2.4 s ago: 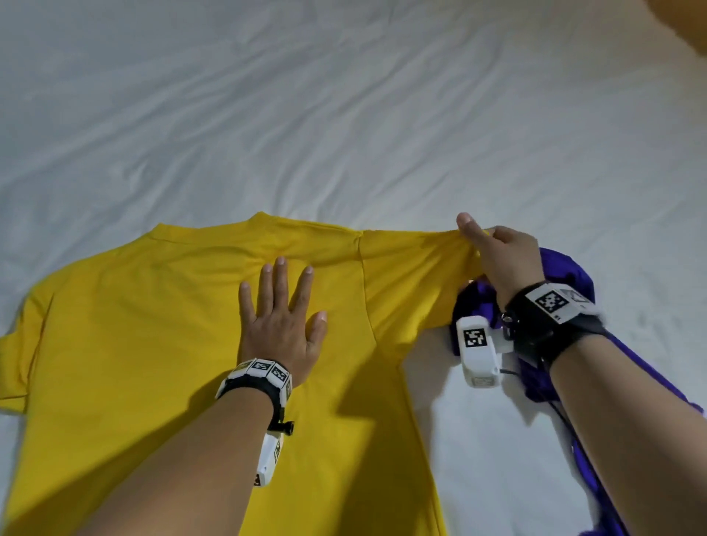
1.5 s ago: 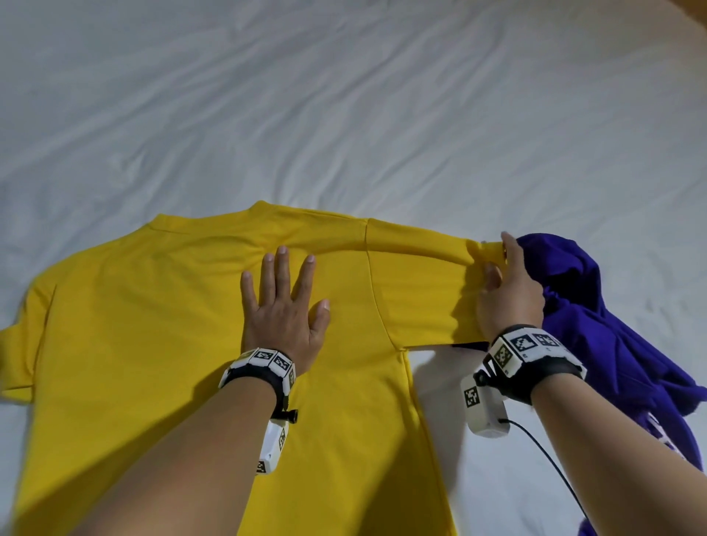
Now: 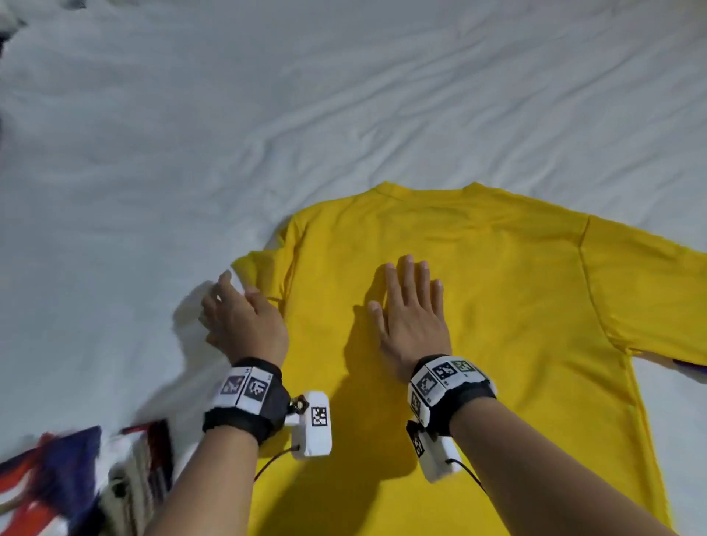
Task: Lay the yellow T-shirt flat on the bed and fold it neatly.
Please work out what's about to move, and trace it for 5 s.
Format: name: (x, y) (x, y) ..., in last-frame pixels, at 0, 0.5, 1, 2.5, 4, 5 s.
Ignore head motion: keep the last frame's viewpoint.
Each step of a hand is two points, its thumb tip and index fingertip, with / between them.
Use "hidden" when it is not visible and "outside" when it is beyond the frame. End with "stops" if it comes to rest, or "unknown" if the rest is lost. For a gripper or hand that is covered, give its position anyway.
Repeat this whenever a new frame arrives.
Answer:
yellow T-shirt: (453, 387) (433, 378) (420, 371) (441, 386) (441, 386) (413, 400)
left hand: (249, 286)/(231, 274) (175, 228)/(178, 241) (182, 236)/(177, 256) (304, 289)/(287, 248) (381, 395)/(343, 358) (576, 372)/(571, 380)
right hand: (374, 298)/(392, 264) (341, 300)/(367, 266) (341, 300)/(368, 267) (344, 300)/(370, 268) (501, 417)/(515, 369) (605, 232)/(612, 248)

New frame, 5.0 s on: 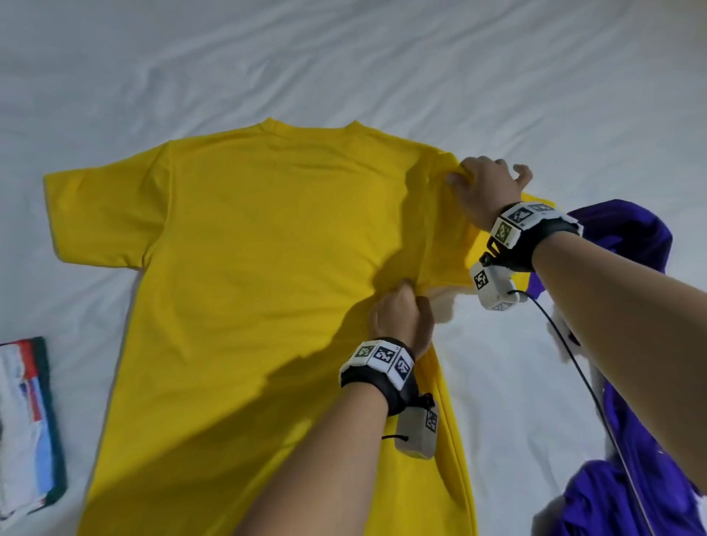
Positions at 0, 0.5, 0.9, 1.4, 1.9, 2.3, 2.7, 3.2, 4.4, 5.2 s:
yellow T-shirt: (287, 320) (269, 317) (254, 320) (242, 349) (229, 360) (245, 345) (248, 342) (258, 331) (250, 314) (260, 322)
left hand: (418, 292)/(417, 300) (341, 300)/(340, 294) (327, 363)/(319, 321) (291, 502)/(294, 460) (282, 480)/(297, 512) (302, 476)/(303, 479) (279, 470)/(270, 464) (309, 384)/(309, 348) (300, 239)/(317, 245) (275, 266)/(265, 244)
right hand: (457, 170)/(464, 186) (361, 156)/(369, 168) (376, 262)/(386, 245) (393, 519)/(411, 489) outside (353, 476)/(380, 453) (373, 491)/(403, 439) (362, 405)/(371, 367) (391, 198)/(400, 201) (360, 269)/(382, 264)

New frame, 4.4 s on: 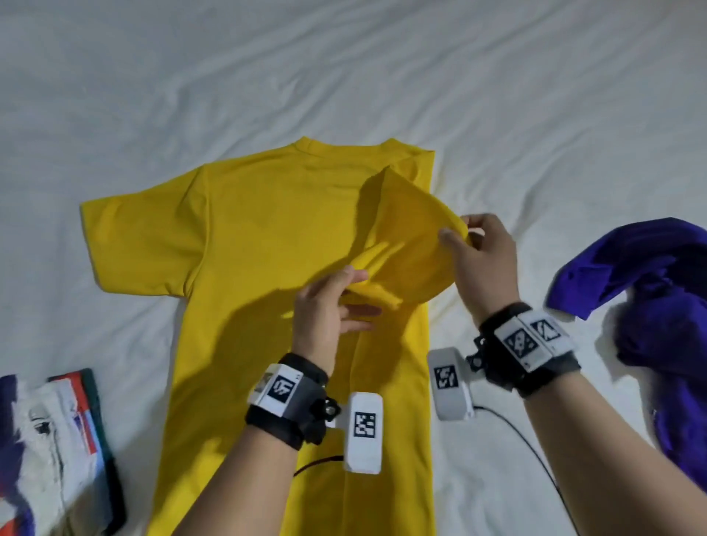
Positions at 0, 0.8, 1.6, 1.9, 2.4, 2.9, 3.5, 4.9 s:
yellow T-shirt: (304, 348) (305, 348) (307, 342) (304, 340) (304, 340) (304, 340) (309, 332) (329, 392)
left hand: (350, 270)/(365, 274) (319, 293)/(307, 269) (335, 281)/(322, 253) (336, 282)/(321, 253) (336, 281)/(320, 248) (282, 296)/(277, 272) (216, 304)/(206, 306) (239, 529)/(230, 486)
right hand: (443, 227)/(452, 229) (406, 294)/(426, 287) (404, 167)/(415, 170) (371, 244)/(392, 209) (384, 268)/(410, 234) (342, 296)/(371, 264) (200, 190)/(217, 154) (274, 427)/(302, 415)

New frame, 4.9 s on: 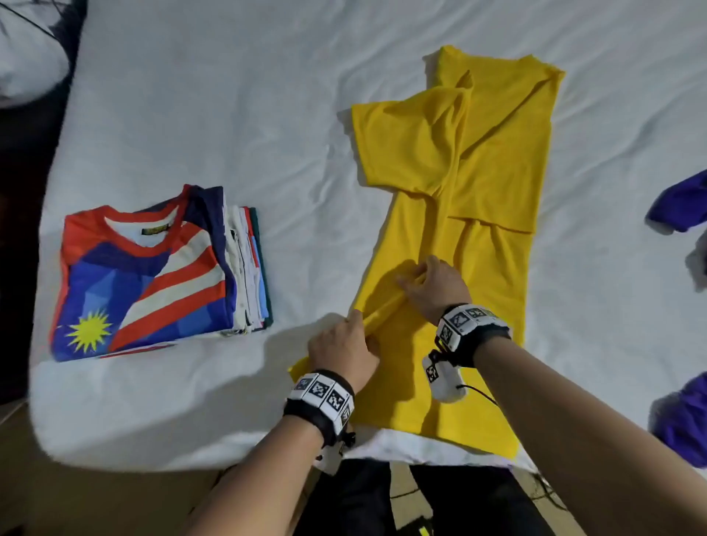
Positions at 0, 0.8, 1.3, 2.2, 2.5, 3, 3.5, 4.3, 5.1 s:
left hand: (368, 337)/(359, 310) (420, 348)/(414, 305) (422, 343)/(412, 300) (377, 132)/(374, 104) (390, 119)/(381, 109) (428, 163)/(427, 168) (428, 167)/(418, 183) (453, 89)/(445, 68) (414, 219)/(400, 187)
right hand: (399, 273)/(417, 273) (445, 224)/(461, 214) (417, 271)/(434, 236) (391, 193)/(395, 174) (411, 176)/(412, 170) (511, 202)/(501, 184) (447, 198)/(482, 174) (446, 202)/(476, 181) (447, 208)/(478, 181)

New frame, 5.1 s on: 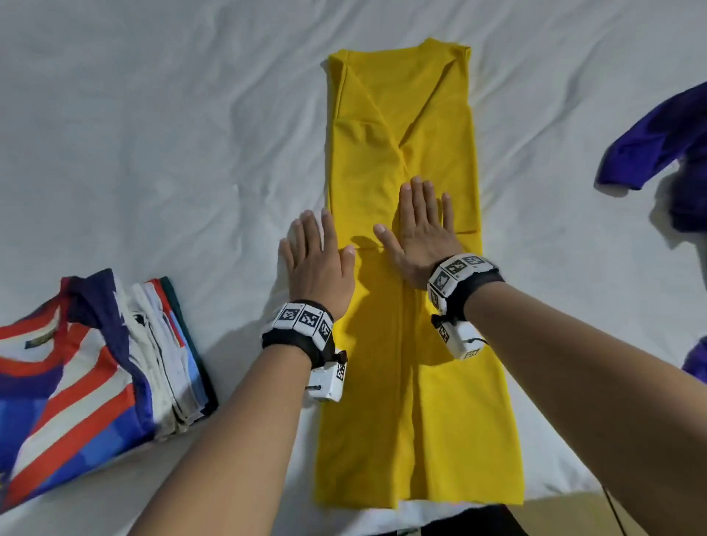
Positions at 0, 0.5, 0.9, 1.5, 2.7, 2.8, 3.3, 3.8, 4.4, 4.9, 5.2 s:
yellow T-shirt: (409, 265) (406, 251) (405, 249) (405, 232) (405, 185) (405, 185) (405, 185) (405, 185) (410, 244) (411, 282) (405, 260)
left hand: (349, 245)/(326, 213) (390, 495)/(371, 450) (361, 525)/(361, 474) (350, 320)/(358, 308) (387, 204)/(365, 170) (398, 235)/(381, 199) (348, 262)/(325, 235) (345, 312)/(337, 277) (331, 349)/(326, 343) (316, 291)/(305, 291) (330, 218)/(317, 230)
right hand: (379, 225)/(408, 186) (437, 456)/(450, 442) (472, 514)/(457, 454) (496, 324)/(481, 315) (420, 206)/(435, 172) (406, 236)/(417, 200) (436, 264)/(450, 227) (460, 319)/(468, 279) (495, 351)/(491, 357) (497, 290)/(505, 293) (491, 216)/(477, 206)

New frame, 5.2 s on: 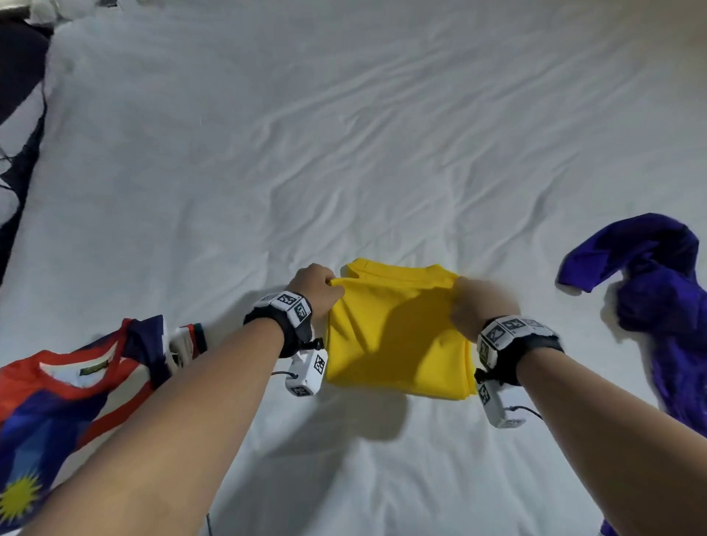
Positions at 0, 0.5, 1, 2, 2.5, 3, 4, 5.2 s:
yellow T-shirt: (398, 332) (404, 316) (404, 316) (405, 317) (426, 313) (492, 295) (378, 348) (376, 343)
left hand: (341, 294)/(329, 301) (390, 294)/(385, 260) (357, 283)/(342, 254) (441, 318)/(432, 322) (478, 325)/(459, 318) (418, 299)/(422, 291) (318, 379)/(315, 384) (370, 357)/(349, 319)
right hand: (467, 306)/(458, 295) (420, 299)/(428, 269) (438, 294)/(459, 271) (449, 356)/(467, 358) (468, 365)/(473, 368) (432, 348)/(433, 333) (433, 381)/(446, 371) (378, 357)/(396, 328)

